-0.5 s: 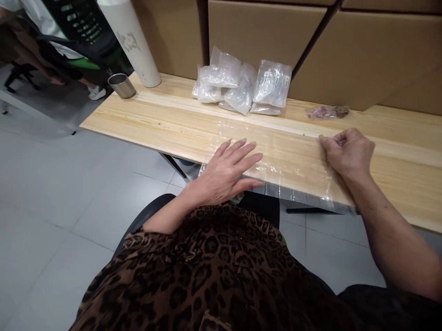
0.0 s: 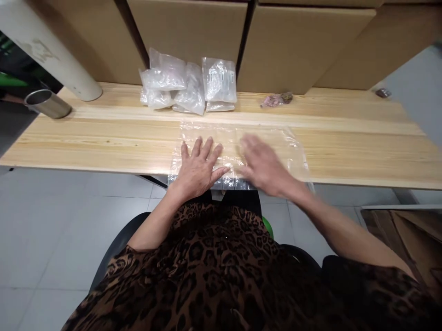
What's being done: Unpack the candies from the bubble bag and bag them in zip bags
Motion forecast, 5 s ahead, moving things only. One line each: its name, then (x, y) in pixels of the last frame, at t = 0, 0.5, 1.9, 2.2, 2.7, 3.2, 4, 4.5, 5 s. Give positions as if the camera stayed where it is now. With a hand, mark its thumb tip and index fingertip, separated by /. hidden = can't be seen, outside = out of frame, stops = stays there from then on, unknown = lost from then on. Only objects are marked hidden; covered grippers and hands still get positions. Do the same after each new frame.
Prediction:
clear plastic bag sheet: (240, 158) (237, 156) (219, 163) (219, 163) (219, 163) (219, 163) (219, 163) (219, 163) (228, 164)
pink candy packet: (272, 100) (272, 100) (239, 152) (230, 149) (229, 145) (231, 142) (236, 149) (253, 151) (239, 144)
brown candy packet: (287, 97) (287, 97) (287, 97) (290, 97) (295, 94) (230, 143) (229, 146) (250, 149) (236, 141)
left hand: (229, 170)/(223, 147) (229, 170)/(223, 147) (241, 143)/(239, 135) (228, 133)/(227, 136) (230, 144)/(217, 124) (222, 137)/(231, 129) (229, 145)/(236, 129) (192, 137)/(188, 115) (182, 142)/(174, 145)

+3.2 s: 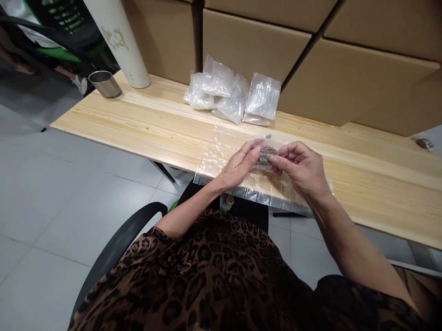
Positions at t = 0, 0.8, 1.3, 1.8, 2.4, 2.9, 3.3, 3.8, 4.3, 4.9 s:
clear plastic bag sheet: (264, 177) (264, 177) (264, 177) (258, 176) (268, 179) (277, 168) (271, 174) (291, 179) (296, 175) (294, 171)
pink candy packet: (262, 154) (266, 162) (280, 169) (267, 158) (253, 146) hidden hidden hidden hidden hidden
brown candy packet: (268, 156) (267, 158) (281, 166) (268, 155) (253, 143) hidden hidden hidden hidden hidden
left hand: (263, 148)/(269, 143) (270, 158)/(274, 143) (237, 142)/(234, 120) (214, 143)/(206, 144) (237, 123)/(230, 135) (259, 137)/(252, 137) (262, 140)/(259, 142) (264, 131)/(260, 138) (286, 141)/(282, 140) (292, 146)/(290, 141)
right hand: (267, 159)/(279, 157) (268, 161)/(269, 157) (278, 169)/(283, 170) unknown

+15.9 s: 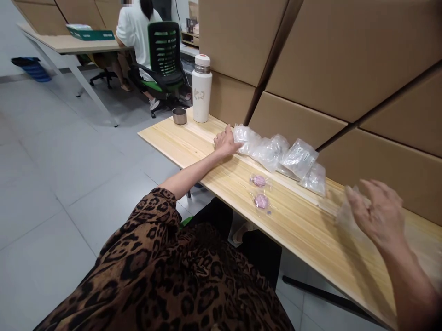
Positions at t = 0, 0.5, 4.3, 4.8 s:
pinkish folded plastic bag: (387, 234) (381, 243) stops
folded translucent plastic bag: (245, 139) (241, 135) (370, 227) (376, 230)
left hand: (242, 143)/(230, 126) (248, 140)/(243, 139) (251, 180)/(253, 175) (241, 140)/(239, 139)
right hand: (343, 187)/(341, 176) (242, 132)/(250, 141) (366, 219)/(350, 205) (305, 181)/(304, 171)

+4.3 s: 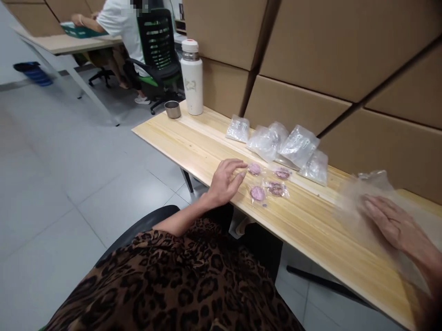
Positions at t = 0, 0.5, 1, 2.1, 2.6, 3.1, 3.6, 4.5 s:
clear plastic bag with green marks: (238, 129) (240, 128) (229, 137) hidden hidden (425, 244) (434, 253) (434, 253)
left hand: (245, 172)/(247, 166) (237, 131)/(235, 130) (238, 156)/(243, 148) (240, 159)/(223, 141) (249, 158)/(237, 137) (244, 165)/(241, 149) (249, 170)/(248, 155) (272, 168)/(272, 151)
right hand: (372, 208)/(356, 194) (301, 169)/(302, 159) (234, 130)/(239, 138) unknown

